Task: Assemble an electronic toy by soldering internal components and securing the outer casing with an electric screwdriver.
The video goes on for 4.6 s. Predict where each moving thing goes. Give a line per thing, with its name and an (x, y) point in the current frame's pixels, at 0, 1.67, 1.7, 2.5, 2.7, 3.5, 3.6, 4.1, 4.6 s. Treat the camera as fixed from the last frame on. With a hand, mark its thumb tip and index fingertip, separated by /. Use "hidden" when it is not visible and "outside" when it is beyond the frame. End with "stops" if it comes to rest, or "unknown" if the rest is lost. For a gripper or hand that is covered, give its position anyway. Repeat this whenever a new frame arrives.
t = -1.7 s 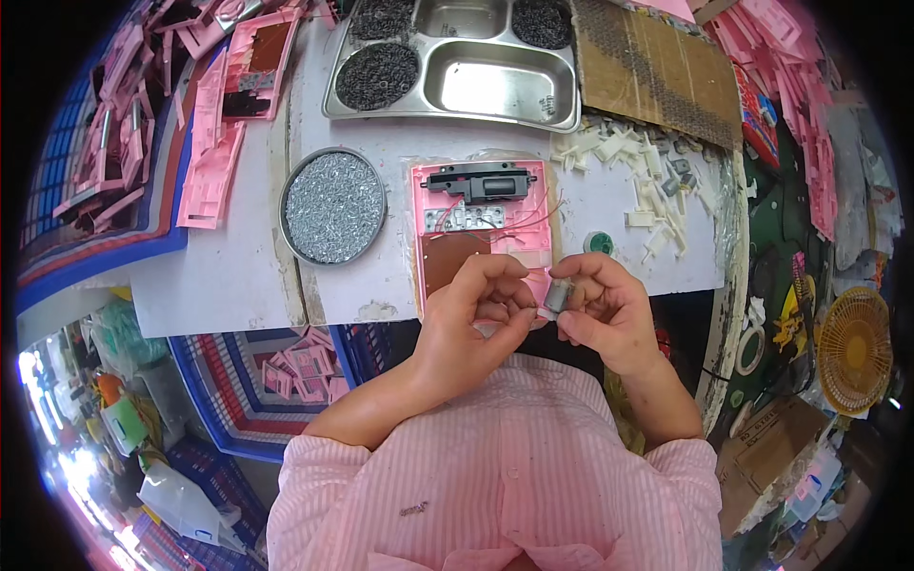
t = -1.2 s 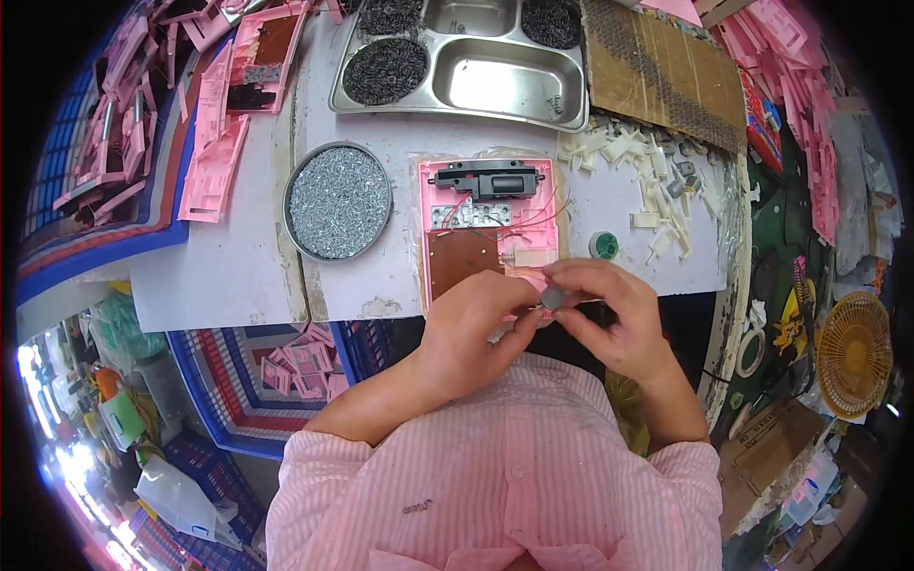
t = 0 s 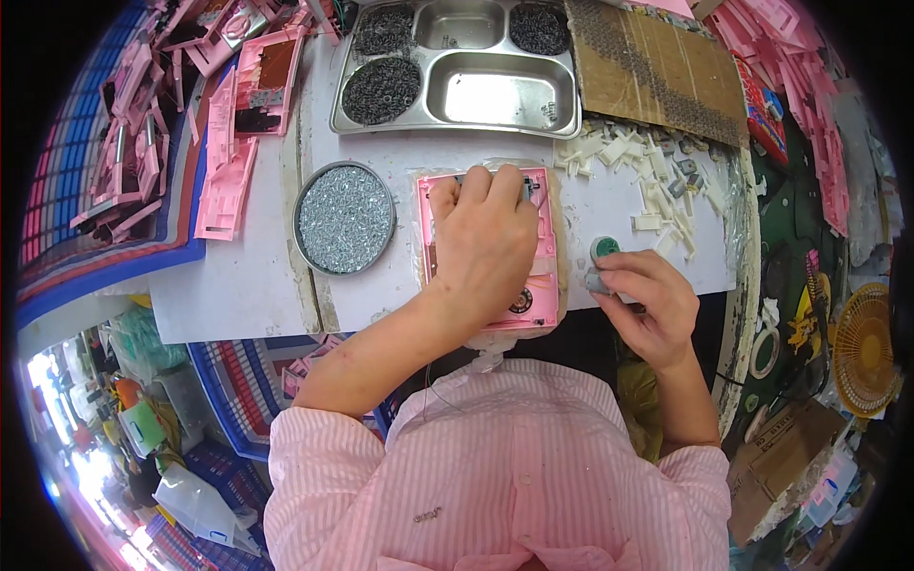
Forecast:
small grey motor: (596, 283) (532, 228) stops
black-handled soldering iron: hidden hidden hidden hidden hidden (657, 327) (625, 323) (613, 313) (607, 315)
left hand: (528, 231)/(519, 222) (483, 285)/(489, 274) (479, 285)/(483, 275) (511, 259)/(513, 252) (499, 248)/(500, 241) (521, 247)/(518, 237) (521, 248)/(518, 238) (522, 247)/(517, 239) (521, 246)/(514, 244)
right hand: (593, 293)/(607, 274) (538, 263)/(530, 252) (539, 264)/(530, 252) (560, 297)/(562, 284) (766, 316)/(770, 315) (642, 331)/(660, 314) (610, 330)/(628, 311) (595, 318)/(610, 296) (590, 319)/(604, 307)

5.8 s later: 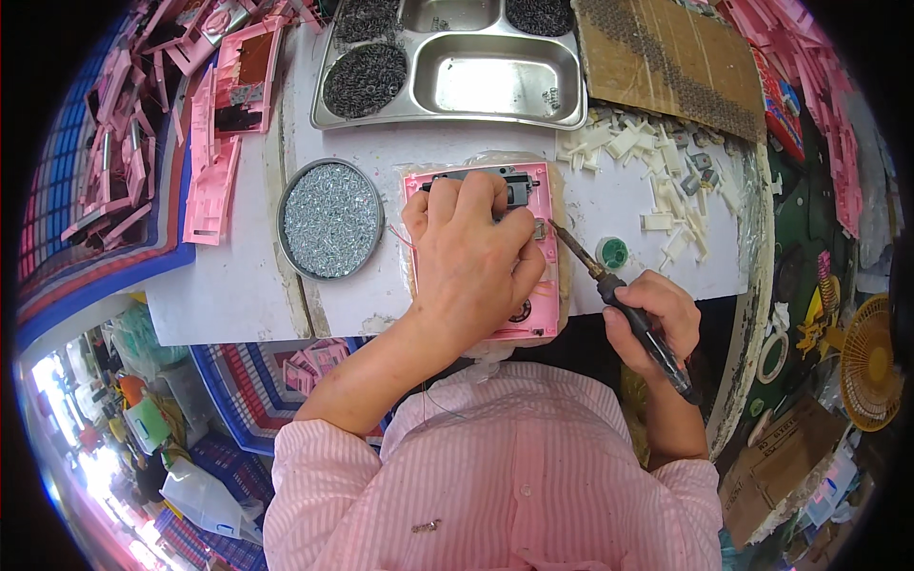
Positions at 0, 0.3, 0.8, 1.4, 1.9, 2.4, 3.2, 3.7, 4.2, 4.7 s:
black-handled soldering iron: (623, 303) (620, 306) (620, 307) (624, 309) (661, 299) (556, 207) (538, 212) (594, 289) stops
left hand: (524, 246)/(518, 236) (525, 245)/(519, 235) (525, 245)/(517, 238) (526, 244)/(518, 234) (423, 265)/(412, 246) (492, 237)/(490, 231) (477, 236)/(483, 235) (474, 227)/(469, 223) stops
right hand: (604, 308)/(621, 290) (602, 310)/(619, 293) (602, 307)/(616, 294) (606, 309)/(621, 296) (644, 301)/(665, 288) (526, 253)/(539, 173) (510, 245)/(513, 185) (575, 293)/(584, 270) (566, 287)/(574, 262) (569, 293)/(578, 272)

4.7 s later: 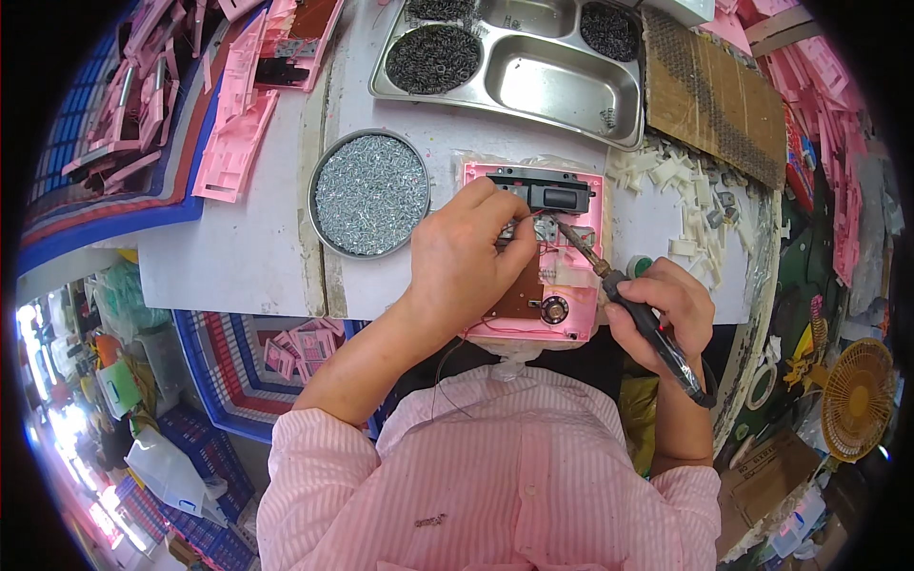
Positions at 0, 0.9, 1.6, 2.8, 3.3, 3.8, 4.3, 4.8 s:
black-handled soldering iron: (630, 300) (627, 288) (647, 304) (708, 333) (678, 299) (650, 299) (653, 361) (663, 361)
left hand: (524, 226)/(518, 219) (527, 223)/(519, 219) (528, 217)/(519, 217) (561, 303)/(572, 289) (550, 297)/(551, 293) (561, 291)/(565, 283) (556, 294)/(558, 282) (555, 298)/(560, 285)
right hand: (608, 301)/(627, 282) (606, 284)/(617, 266) (629, 302)/(646, 281) (690, 332)/(716, 314) (655, 320)/(680, 282) (618, 310)/(642, 279) (631, 358)/(639, 342) (645, 358)/(657, 339)

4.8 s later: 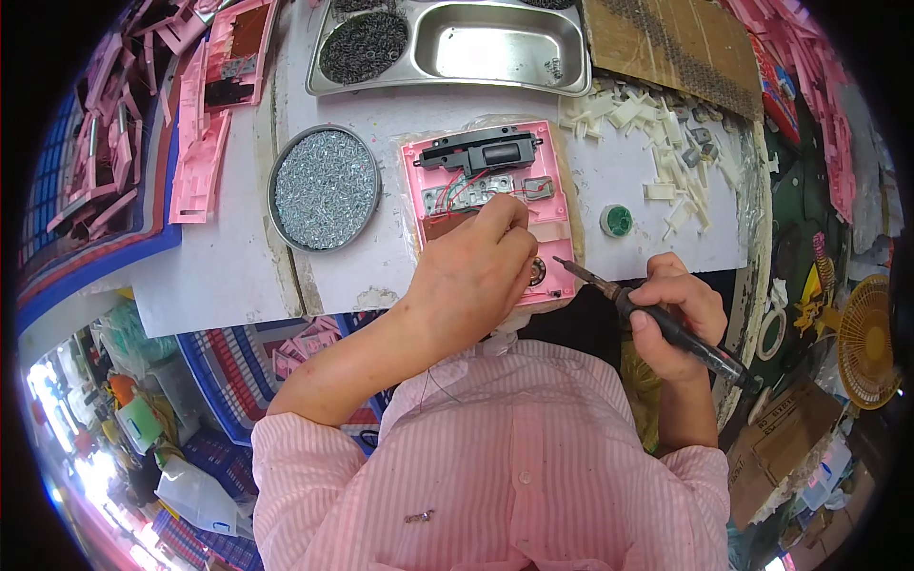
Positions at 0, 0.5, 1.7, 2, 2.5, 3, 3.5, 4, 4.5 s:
black-handled soldering iron: (650, 317) (647, 321) (831, 398) hidden hidden hidden hidden hidden hidden
left hand: (524, 263)/(526, 249) (521, 273)/(531, 257) (512, 259)/(525, 250) (502, 262)/(502, 235) (510, 283)/(524, 242) (484, 214)/(495, 193) (486, 219)/(508, 192) (510, 255)/(534, 209) (511, 247)/(530, 203)
right hand: (630, 315)/(639, 293) (621, 320)/(628, 300) (838, 381)/(834, 388) (821, 311)/(818, 296) (545, 286)/(546, 249) (557, 193)/(569, 190) (556, 187)/(568, 184) (564, 192)/(577, 190) (570, 203)/(572, 191)

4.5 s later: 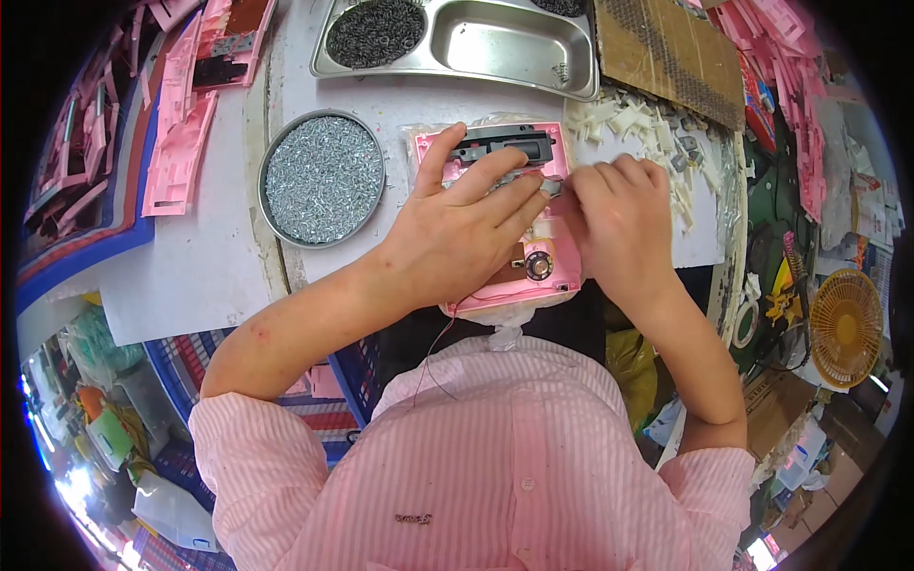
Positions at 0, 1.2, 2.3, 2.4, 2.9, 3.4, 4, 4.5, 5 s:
black-handled soldering iron: hidden hidden (797, 273) (797, 273) (811, 353) (626, 241) (615, 231) stops
left hand: (515, 243)/(537, 201) (484, 179)/(479, 170) (483, 188)/(478, 179) stops
right hand: (572, 202)/(577, 190) (563, 263)/(568, 233) (768, 297)/(764, 287) (778, 309)/(772, 300) (816, 366)/(814, 356) (616, 247)/(636, 229) (600, 234)/(616, 218) (603, 232)/(620, 218) (607, 233)/(625, 215)

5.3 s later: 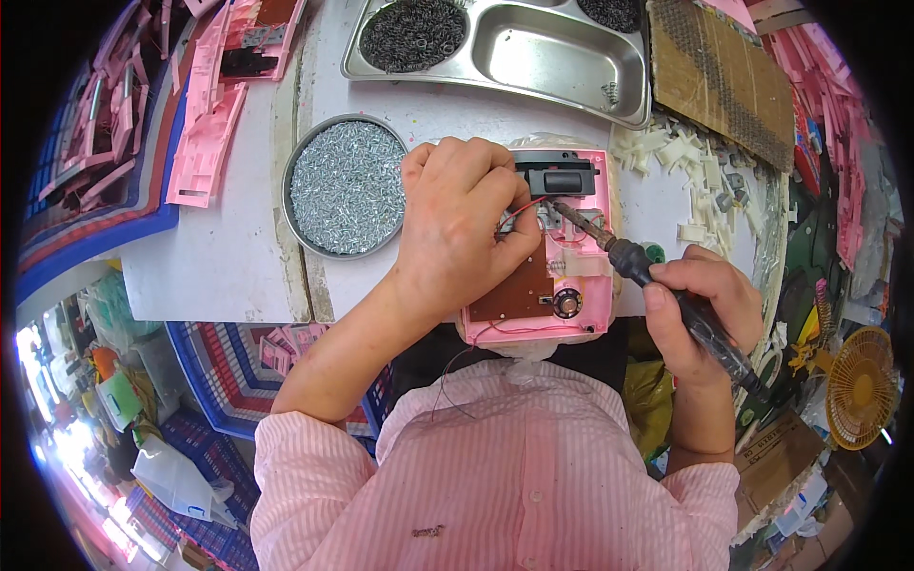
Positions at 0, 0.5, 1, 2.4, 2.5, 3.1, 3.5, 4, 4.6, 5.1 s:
black-handled soldering iron: (656, 285) (652, 284) (653, 285) (698, 302) (698, 302) (700, 300) (703, 296) (786, 330) (824, 391) hidden
left hand: (516, 211)/(515, 203) (516, 212)/(515, 204) (516, 212)/(515, 204) (518, 213)/(515, 203) (518, 213)/(515, 202) (520, 211)/(517, 200) (523, 212)/(520, 203) (502, 212)/(497, 200) (488, 193)/(486, 190) (513, 255)/(542, 222)
right hand: (642, 281)/(666, 267) (639, 279)/(660, 266) (635, 281)/(658, 267) (689, 311)/(713, 291) (691, 310)/(713, 291) (691, 308)/(716, 290) (694, 305)/(718, 287) (792, 339)/(798, 332) (831, 378)/(829, 379) (720, 338)/(719, 321)

